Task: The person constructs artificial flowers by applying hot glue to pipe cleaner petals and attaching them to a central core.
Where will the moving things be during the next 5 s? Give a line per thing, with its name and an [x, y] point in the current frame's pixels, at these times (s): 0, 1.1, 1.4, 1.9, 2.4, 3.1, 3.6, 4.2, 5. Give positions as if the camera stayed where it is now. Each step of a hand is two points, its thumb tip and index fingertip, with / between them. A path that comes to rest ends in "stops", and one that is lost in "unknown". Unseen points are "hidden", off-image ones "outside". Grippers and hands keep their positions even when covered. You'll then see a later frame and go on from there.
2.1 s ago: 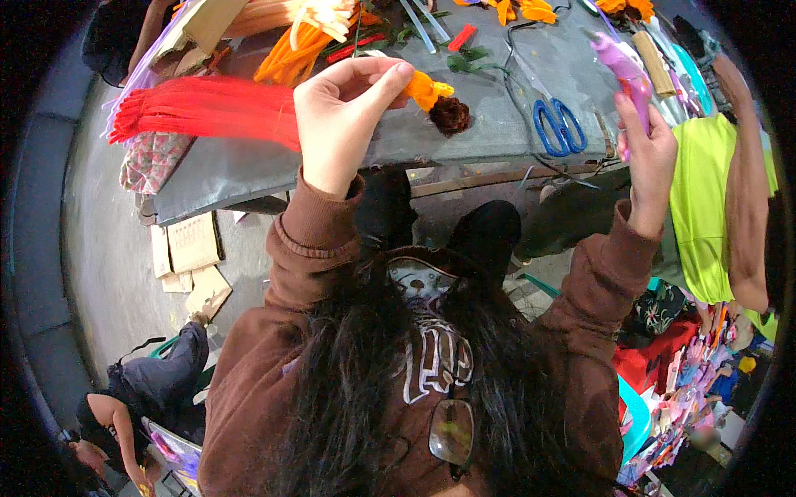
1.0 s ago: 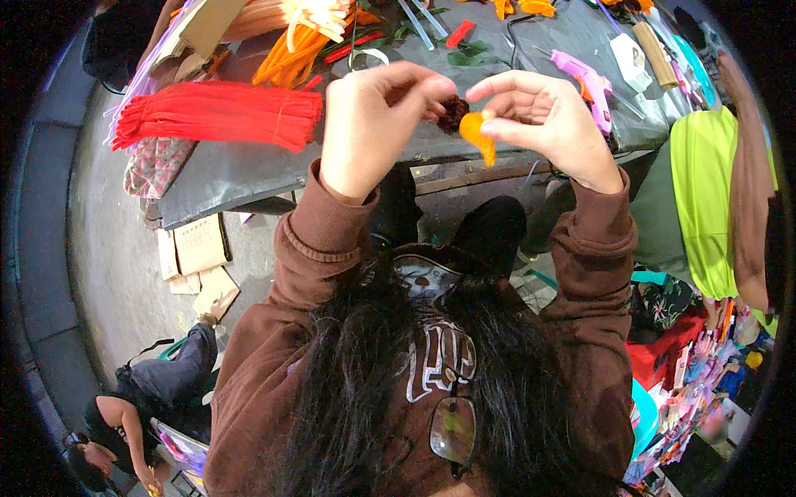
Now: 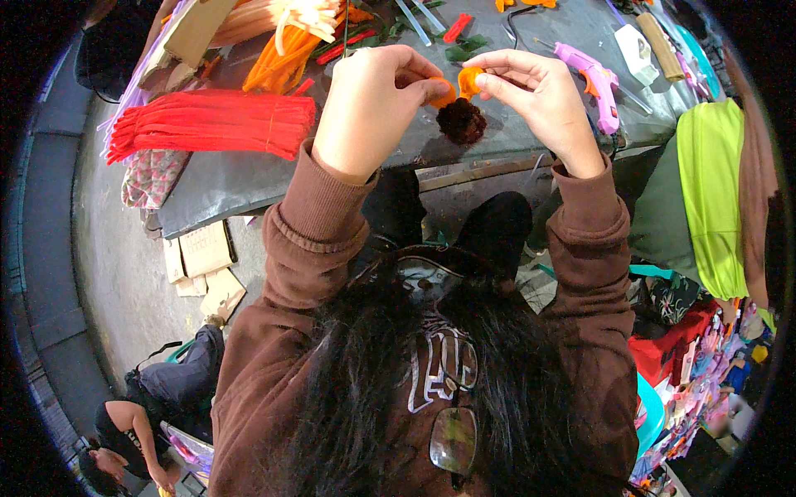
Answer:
left hand: [438, 85]/[433, 79] [442, 74]/[438, 69] [446, 83]/[441, 74] [449, 107]/[443, 71] [449, 104]/[439, 76] [450, 98]/[440, 68] [455, 98]/[439, 73] [459, 100]/[439, 74] [461, 99]/[442, 71]
right hand: [479, 77]/[468, 65] [470, 96]/[464, 79] [468, 102]/[464, 80] [470, 96]/[465, 78] [467, 92]/[462, 75] [465, 96]/[460, 75] [468, 103]/[456, 69] [487, 65]/[479, 65] [479, 79]/[470, 71]

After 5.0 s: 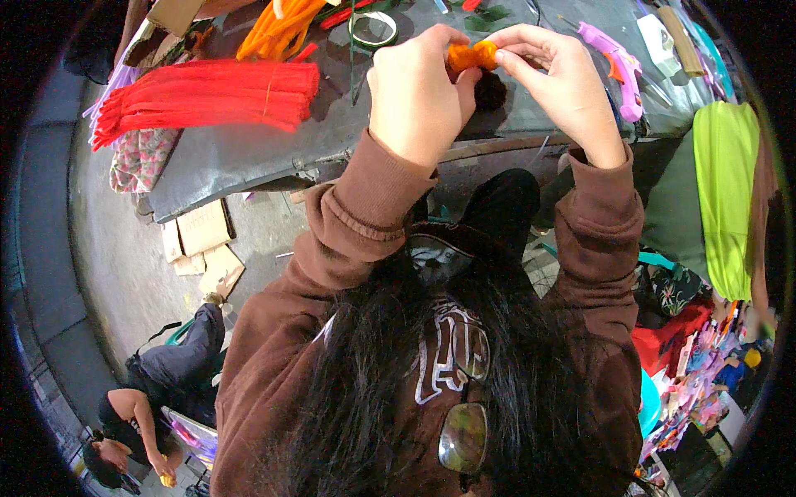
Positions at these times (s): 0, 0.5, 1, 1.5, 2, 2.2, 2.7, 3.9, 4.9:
left hand: [477, 72]/[457, 41] [475, 74]/[460, 49] [474, 76]/[462, 50] [475, 75]/[460, 49] [475, 76]/[461, 47] [476, 76]/[462, 47] [473, 73]/[453, 45] [473, 70]/[455, 45] [451, 99]/[438, 50]
right hand: [497, 52]/[487, 42] [515, 41]/[500, 43] [549, 54]/[535, 29] [545, 69]/[549, 59] [543, 71]/[543, 62] [540, 48]/[532, 34] [484, 62]/[485, 51] [479, 62]/[481, 49] [554, 56]/[562, 26]

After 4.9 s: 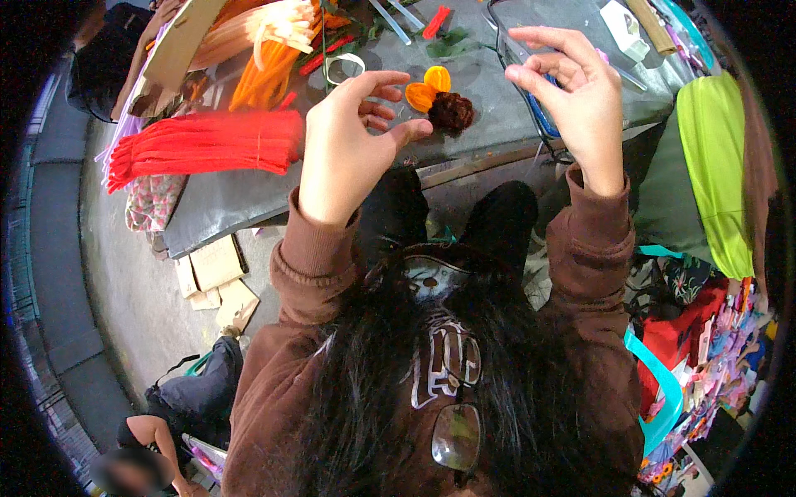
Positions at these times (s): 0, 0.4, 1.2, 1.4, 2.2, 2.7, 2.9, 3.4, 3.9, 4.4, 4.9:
orange pipe cleaner petal: [437, 80] [437, 80] [444, 81] [443, 77] [438, 73] [437, 82] [440, 84] [413, 88] [415, 76] stops
brown flower core with orange petal: [450, 113] [450, 113] [451, 114] [452, 113] [452, 111] [452, 112] [452, 114] [437, 112] stops
left hand: [425, 125]/[408, 81] [425, 100]/[413, 72] [437, 98]/[413, 65] [446, 102]/[415, 61] [448, 96]/[411, 51] [444, 98]/[416, 50] [441, 97]/[417, 53] [427, 100]/[399, 54] [409, 92]/[377, 63] [364, 84]/[367, 72] [372, 85]/[375, 73]
right hand: [514, 67]/[516, 36] [474, 87]/[469, 61] [441, 72]/[433, 62] [442, 73]/[438, 66] [439, 73]/[435, 66] [432, 72]/[429, 65] [429, 77]/[425, 67] [412, 73]/[405, 65] [515, 58]/[507, 26] [536, 11]/outside outside

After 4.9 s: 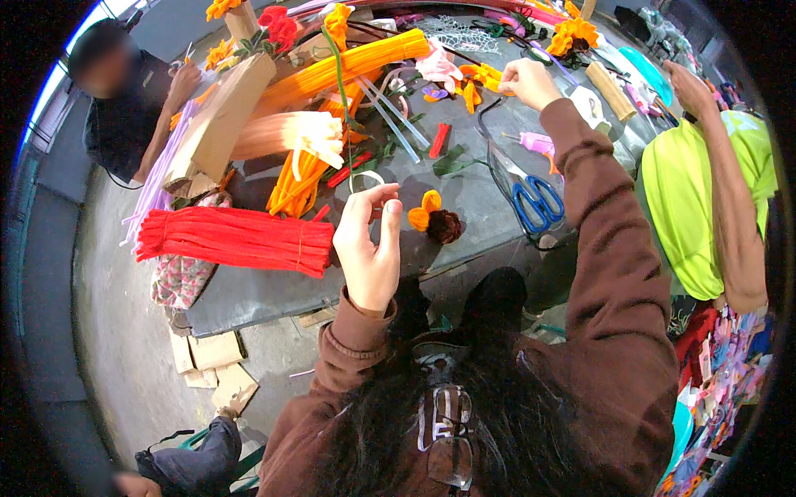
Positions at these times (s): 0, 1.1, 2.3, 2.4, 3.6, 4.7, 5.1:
orange pipe cleaner petal: [494, 82] [478, 206] [478, 204] [478, 205] [477, 218] [467, 225] [472, 218]
left hand: [391, 201]/[393, 190] [449, 209]/[460, 214] [460, 221]/[462, 220] [460, 220]/[463, 220] [462, 228]/[465, 243] [455, 237]/[457, 249] [459, 238]/[460, 249]
right hand: [499, 89]/[502, 82] [485, 215]/[472, 198] [479, 196]/[470, 197] [480, 194]/[471, 200] [463, 202]/[466, 222] [462, 206]/[469, 234] [475, 187]/[487, 229]

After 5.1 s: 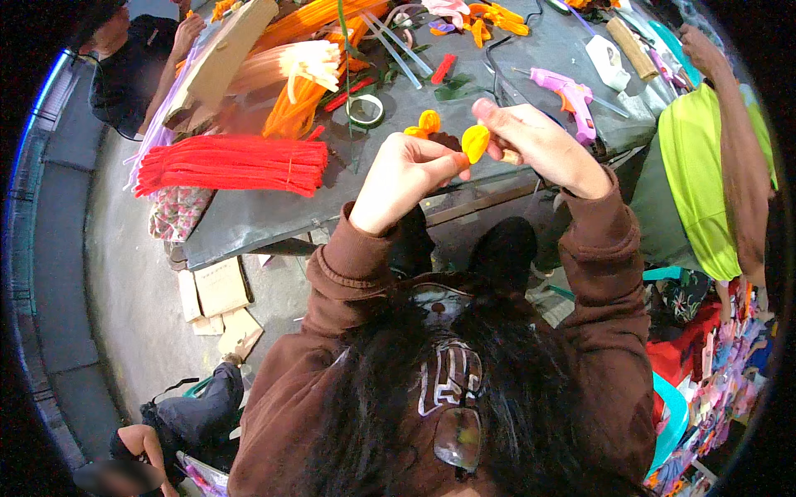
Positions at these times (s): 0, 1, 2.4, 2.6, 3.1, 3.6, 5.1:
pink hot glue gun: [571, 94] [571, 94] [539, 80] [539, 77] [535, 76] [538, 79] [586, 92]
orange pipe cleaner petal: [474, 142] [479, 160] [427, 100] [427, 101] [425, 102] [423, 103] [441, 117]
left hand: [460, 163]/[462, 177] [478, 166]/[473, 151] [410, 89]/[404, 90] [412, 88]/[405, 92] [409, 90]/[403, 90] [410, 91]/[399, 90] [431, 105]/[425, 103]
right hand: [475, 105]/[491, 157] [484, 127]/[484, 143] [535, 116]/[555, 86] [537, 116]/[554, 85] [540, 114]/[553, 88] [547, 114]/[559, 84] [571, 102]/[594, 112]

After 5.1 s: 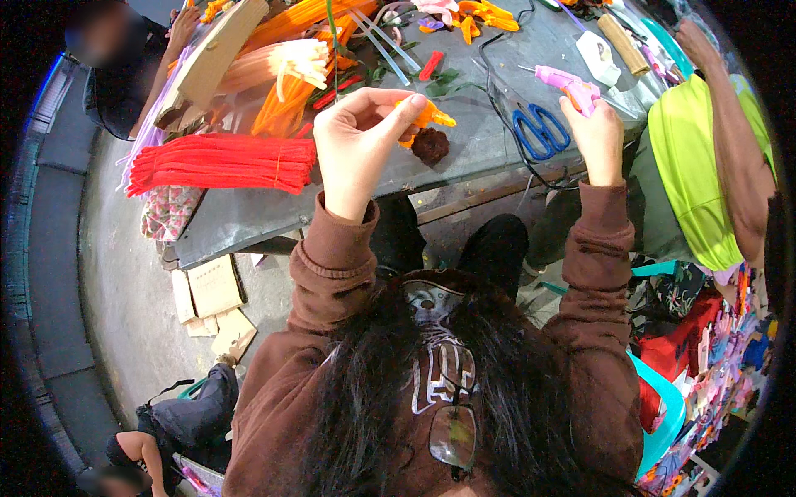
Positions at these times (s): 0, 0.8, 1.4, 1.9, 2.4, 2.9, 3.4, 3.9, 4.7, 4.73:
orange pipe cleaner petal: hidden hidden [417, 115] [433, 109] [439, 111] [438, 112] [444, 112] [443, 117] [435, 115] [436, 115]
orange pipe cleaner petal: [427, 113] [448, 139] [468, 103] [456, 110] [458, 114] [457, 114] [462, 116] [461, 120] [454, 123] [455, 123]
brown flower core with orange petal: [430, 145] [430, 145] [432, 144] [450, 139] [453, 141] [454, 142] [455, 144] [455, 147] [445, 146] [446, 146]
left hand: [416, 101]/[411, 99] [447, 112]/[444, 106] [419, 119]/[405, 115] [436, 112]/[423, 110] [440, 113]/[429, 112] [439, 115]/[429, 113] [446, 117]/[434, 110] [459, 143]/[427, 103] [464, 157]/[419, 87] [463, 156]/[418, 87]
right hand: [560, 97]/[583, 106] [459, 130]/[472, 118] [472, 98]/[463, 87] [460, 106]/[452, 97] [462, 111]/[452, 102] [459, 118]/[454, 105] [458, 125]/[458, 108] [460, 121]/[454, 107] [453, 116]/[445, 112] [453, 116]/[445, 112]

